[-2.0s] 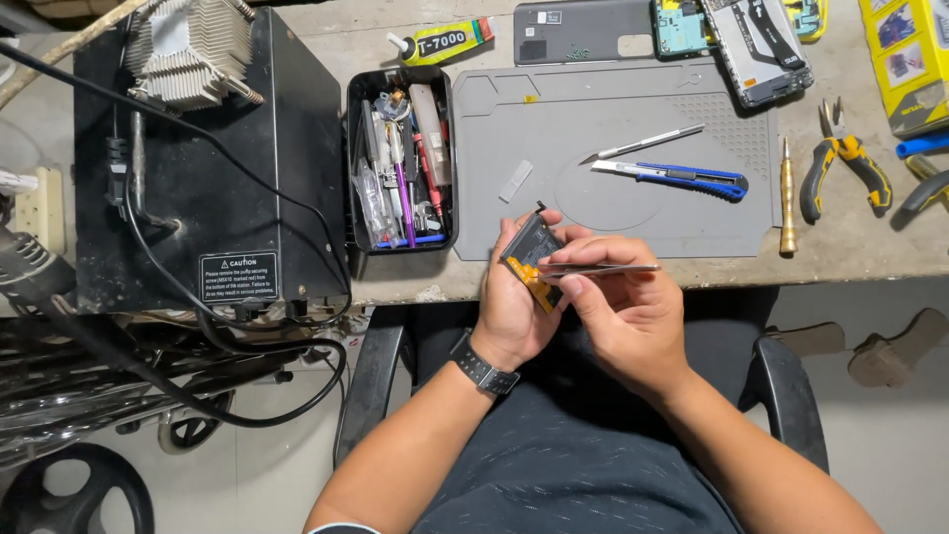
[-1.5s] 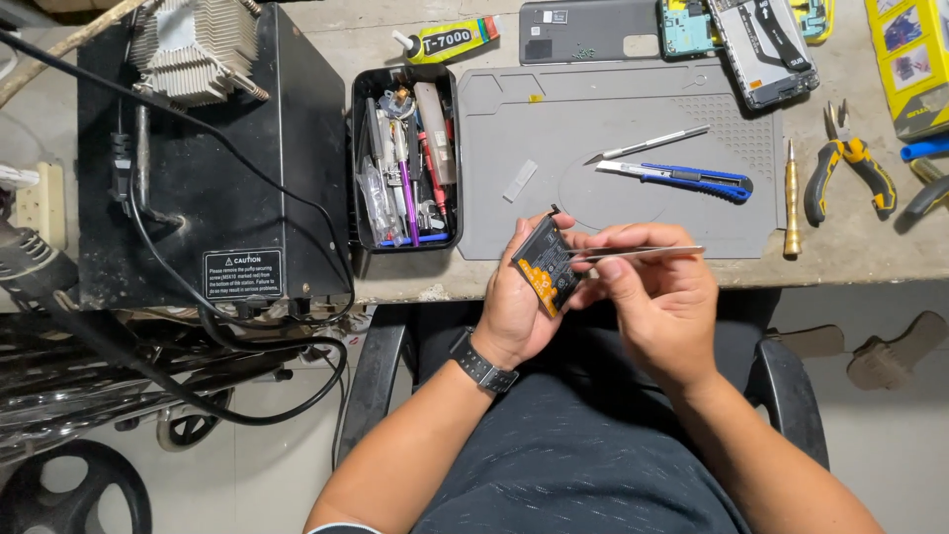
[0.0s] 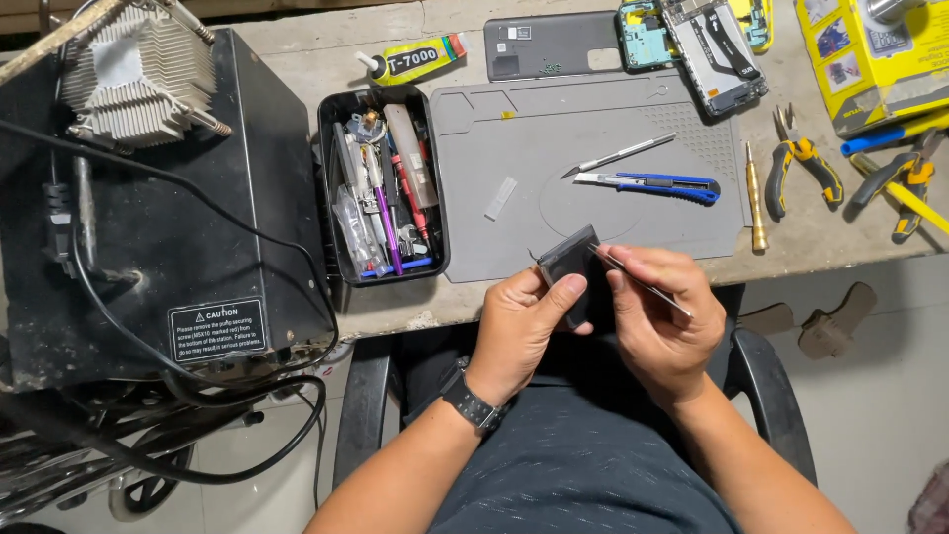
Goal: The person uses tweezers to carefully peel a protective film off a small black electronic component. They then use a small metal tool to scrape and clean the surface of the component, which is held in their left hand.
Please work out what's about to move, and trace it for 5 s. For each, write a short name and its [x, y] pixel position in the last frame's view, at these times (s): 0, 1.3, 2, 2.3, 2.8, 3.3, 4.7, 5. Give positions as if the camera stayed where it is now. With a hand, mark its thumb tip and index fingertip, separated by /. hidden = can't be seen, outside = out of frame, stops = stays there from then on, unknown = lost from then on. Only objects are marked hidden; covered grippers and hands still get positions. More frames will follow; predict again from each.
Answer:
black phone battery with orange label: [572, 276] [582, 294] [581, 294] [580, 294] [581, 297] [583, 300] [589, 308] [589, 308]
metal tweezers: [644, 283] [684, 242] [680, 242] [680, 242] [679, 239] [679, 237] [639, 242] [640, 241]
left hand: [580, 278]/[581, 276] [577, 282]/[585, 282] [579, 279]/[584, 283] [579, 281]/[586, 284] [581, 285]/[588, 287] [583, 292]/[589, 292] [583, 303]/[595, 293] [583, 304]/[595, 294]
right hand: [609, 269]/[627, 270] [669, 243]/[678, 228] [665, 245]/[671, 229] [663, 241]/[668, 227] [659, 243]/[664, 229] [662, 245]/[664, 227] [617, 253]/[630, 231] [619, 251]/[632, 230]

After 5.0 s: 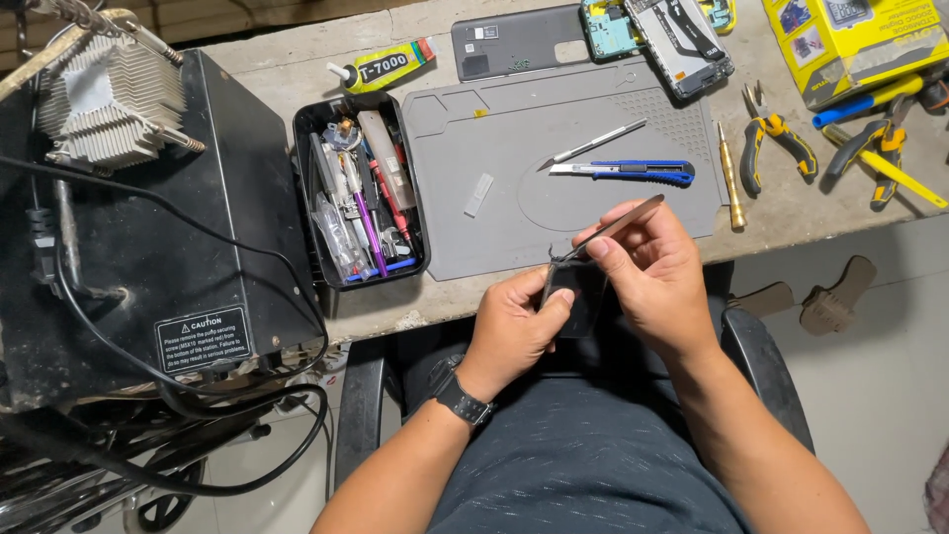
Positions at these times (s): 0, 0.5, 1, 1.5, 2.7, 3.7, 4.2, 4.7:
left hand: [567, 294]/[577, 283] [567, 294]/[577, 290] [563, 295]/[571, 294] [566, 299]/[575, 297] [564, 307]/[578, 297] stops
right hand: [594, 239]/[606, 217] [590, 242]/[603, 219] [586, 245]/[598, 223] [587, 248]/[595, 226] [593, 256]/[606, 238] [595, 247]/[607, 229] [596, 258]/[607, 237] [595, 250]/[606, 233]

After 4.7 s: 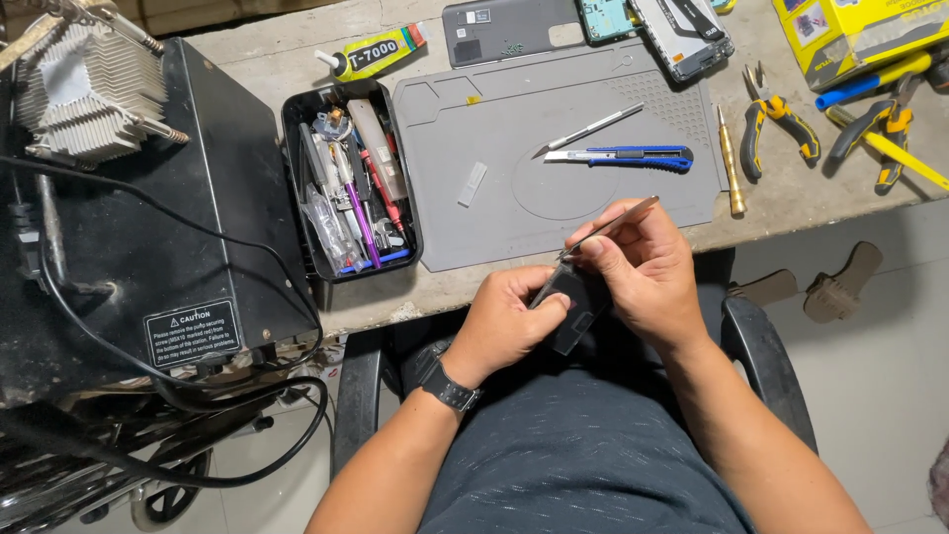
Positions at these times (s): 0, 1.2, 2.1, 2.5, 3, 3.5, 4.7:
black phone battery with orange label: [566, 307] [547, 272] [539, 273] [537, 264] [540, 257] [563, 241] [532, 271]
metal tweezers: [609, 225] [620, 237] [635, 226] [651, 220] [593, 237] [627, 228] [597, 233]
left hand: [562, 301]/[576, 293] [557, 263]/[545, 241] [503, 249]/[522, 266] [501, 241]/[515, 258] [497, 245]/[510, 255] [497, 240]/[468, 223] [550, 252]/[546, 264]
right hand: [590, 239]/[601, 221] [593, 251]/[615, 230] [640, 220]/[652, 214] [664, 199]/[653, 203] [561, 248]/[563, 232] [592, 235]/[599, 226] [564, 237]/[555, 233]

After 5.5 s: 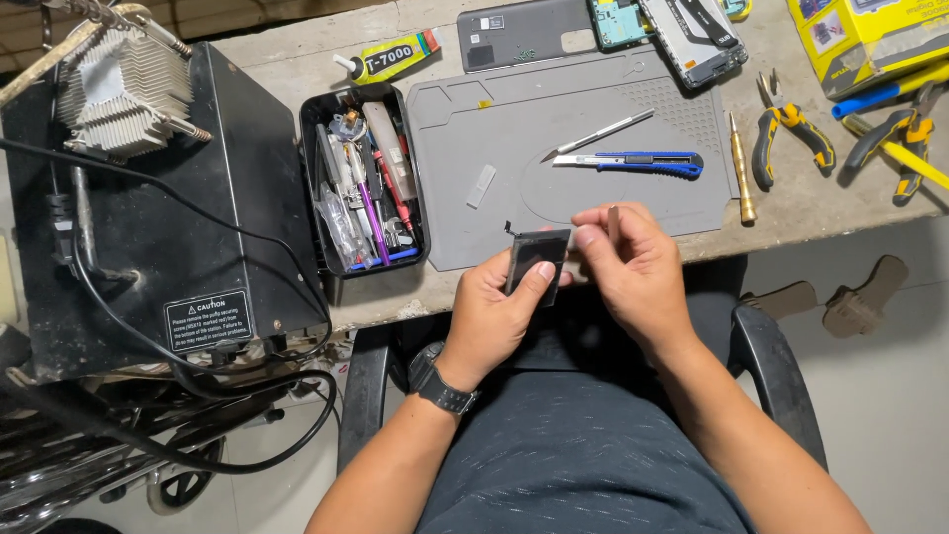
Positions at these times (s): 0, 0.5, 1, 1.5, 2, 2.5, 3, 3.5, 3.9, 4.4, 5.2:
black phone battery with orange label: [538, 267] [526, 242] [526, 254] [527, 254] [525, 250] [524, 250] [524, 250] [537, 263] [537, 256] [530, 254] [530, 253]
metal tweezers: [614, 231] [664, 215] [636, 236] [612, 269] [604, 268] [606, 266] [606, 266] [609, 231] [614, 238] [605, 249] [607, 250]
left hand: [550, 257]/[561, 257] [532, 265]/[518, 208] [549, 270]/[498, 209] [548, 271]/[508, 211] [548, 268]/[504, 209] [548, 268]/[499, 218] [547, 268]/[502, 222] [553, 289]/[532, 227] [543, 283]/[538, 219] [543, 276]/[537, 238] [542, 276]/[538, 236]
right hand: [582, 231]/[579, 220] [722, 196]/[650, 199] [604, 242]/[622, 225] [578, 260]/[586, 262] [574, 256]/[579, 257] [573, 255]/[580, 257] [572, 255]/[577, 255] [579, 239]/[593, 228] [575, 241]/[591, 235] [575, 247]/[581, 245] [581, 247]/[584, 247]

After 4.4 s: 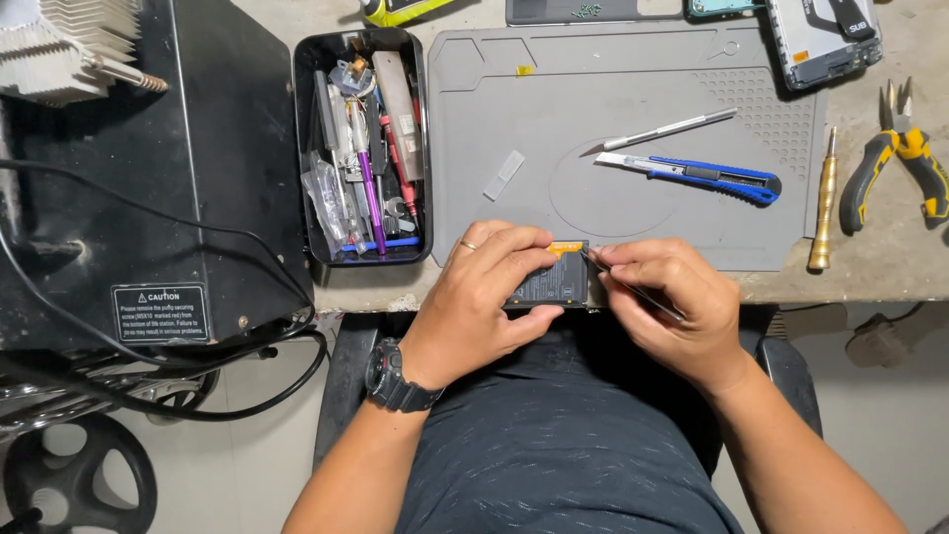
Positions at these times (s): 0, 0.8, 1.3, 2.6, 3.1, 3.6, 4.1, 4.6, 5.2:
metal tweezers: [635, 286] [638, 287] [639, 289] [638, 282] [645, 276] [642, 276] [630, 282] [600, 291] [594, 294]
left hand: [556, 301]/[557, 259] [555, 301]/[558, 257] [555, 300]/[558, 258] [552, 306]/[557, 259] [549, 306]/[556, 261] [546, 306]/[550, 225] [560, 308]/[531, 207] stops
right hand: [601, 275]/[607, 276] [607, 275]/[611, 279] [607, 276]/[611, 279] [605, 268]/[610, 275] [605, 271]/[620, 271] [607, 269]/[615, 270] [591, 276]/[607, 274] [567, 280]/[571, 284] [565, 276]/[564, 283]

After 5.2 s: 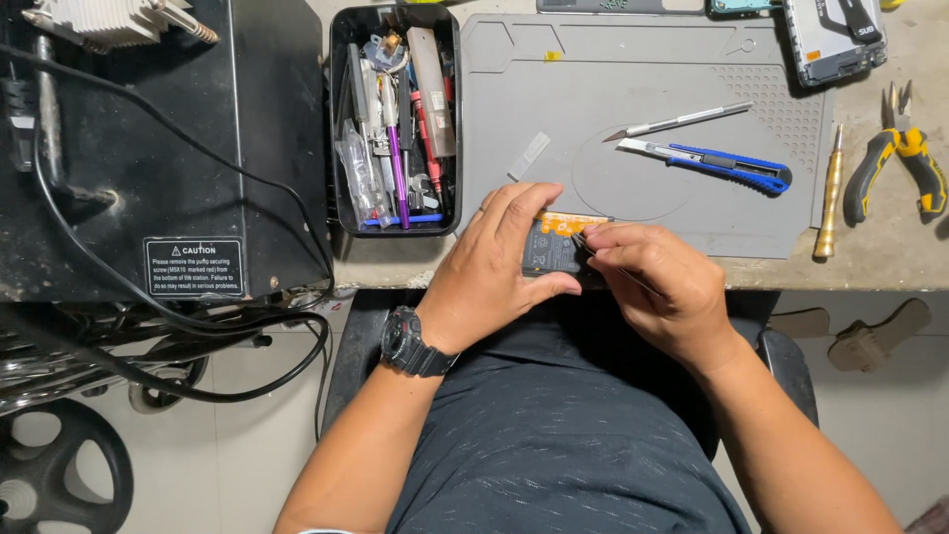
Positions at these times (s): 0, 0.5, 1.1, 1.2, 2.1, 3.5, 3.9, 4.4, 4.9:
metal tweezers: [620, 270] [620, 270] [620, 267] [612, 270] [603, 268] [625, 262] [623, 264] [638, 261] [637, 259]
right hand: [591, 253]/[591, 259] [592, 250]/[591, 258] [590, 251]/[594, 258] [584, 253]/[583, 260] [577, 254]/[581, 259] [595, 251]/[600, 253] [595, 249]/[596, 259] [606, 245]/[612, 249] [608, 243]/[610, 249]

